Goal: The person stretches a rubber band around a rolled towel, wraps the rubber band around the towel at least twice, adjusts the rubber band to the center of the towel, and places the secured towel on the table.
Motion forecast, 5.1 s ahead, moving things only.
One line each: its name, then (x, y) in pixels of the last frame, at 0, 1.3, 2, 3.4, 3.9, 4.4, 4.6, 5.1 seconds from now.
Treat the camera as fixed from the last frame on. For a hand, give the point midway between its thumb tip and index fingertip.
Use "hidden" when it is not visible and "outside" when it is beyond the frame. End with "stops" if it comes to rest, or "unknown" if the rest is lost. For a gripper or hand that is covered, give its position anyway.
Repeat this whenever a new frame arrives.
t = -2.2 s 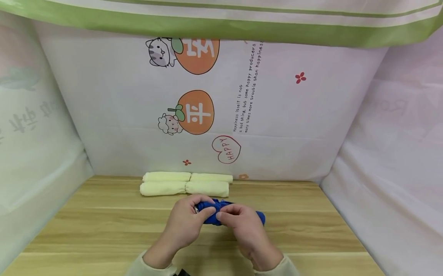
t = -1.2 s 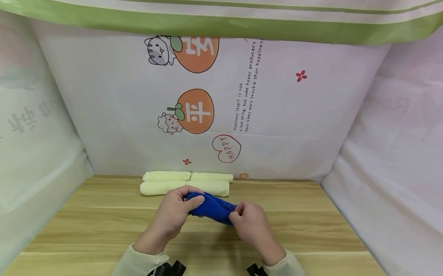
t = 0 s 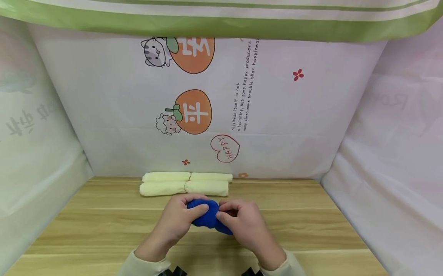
rolled blue towel: (217, 217) (222, 216) (220, 211) stops
thin rubber band: (218, 209) (232, 213) hidden (222, 208) (223, 210) (229, 209) (231, 208) (235, 211)
left hand: (215, 203) (215, 204) (209, 196) (209, 197) (213, 203) (213, 202) (210, 200) (204, 199)
right hand: (221, 212) (237, 210) (228, 209) (227, 211) (226, 211) (234, 209) (238, 209) (244, 212)

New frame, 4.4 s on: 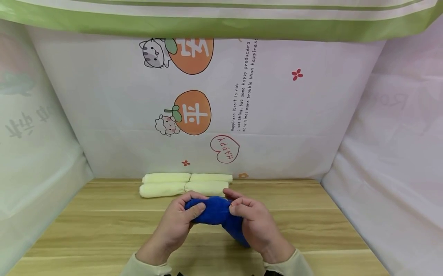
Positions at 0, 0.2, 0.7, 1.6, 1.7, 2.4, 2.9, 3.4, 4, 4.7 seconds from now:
rolled blue towel: (224, 212) (223, 210) (221, 211) (222, 217) (223, 213) (222, 210) (220, 208) (217, 202) (219, 204) (214, 206)
left hand: (212, 202) (210, 200) (203, 200) (210, 199) (207, 196) (209, 200) (206, 199) (193, 192) (197, 187) (204, 189)
right hand: (234, 210) (238, 210) (244, 212) (229, 210) (231, 209) (231, 211) (236, 209) (245, 209) (229, 208) (227, 208)

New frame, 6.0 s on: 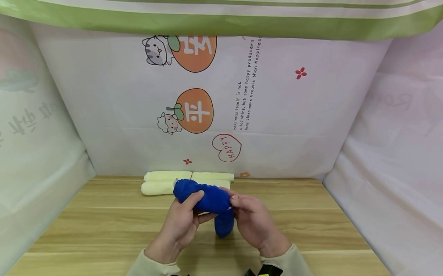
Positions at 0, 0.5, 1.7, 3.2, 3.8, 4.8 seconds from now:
rolled blue towel: (217, 201) (217, 201) (213, 206) (212, 201) (211, 202) (196, 196)
thin rubber band: (230, 205) (236, 209) (220, 211) (231, 204) (215, 203) (194, 195)
left hand: (207, 187) (194, 184) (203, 187) (200, 184) (186, 185) (157, 196)
right hand: (231, 203) (248, 208) (225, 213) (242, 205) (243, 211) (248, 190)

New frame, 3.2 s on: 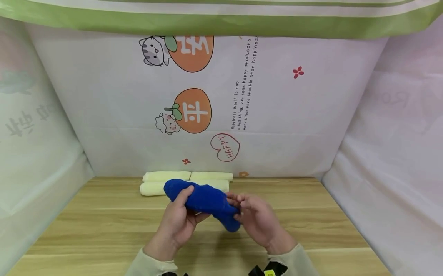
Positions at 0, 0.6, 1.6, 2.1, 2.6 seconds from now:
rolled blue towel: (210, 201) (209, 202) (194, 196) (182, 198) (184, 198)
thin rubber band: (228, 204) (213, 203) (193, 195) (181, 198) (181, 197)
left hand: (199, 184) (185, 185) (156, 196) (147, 200) (152, 200)
right hand: (240, 205) (242, 210) (246, 190) (229, 192) (229, 191)

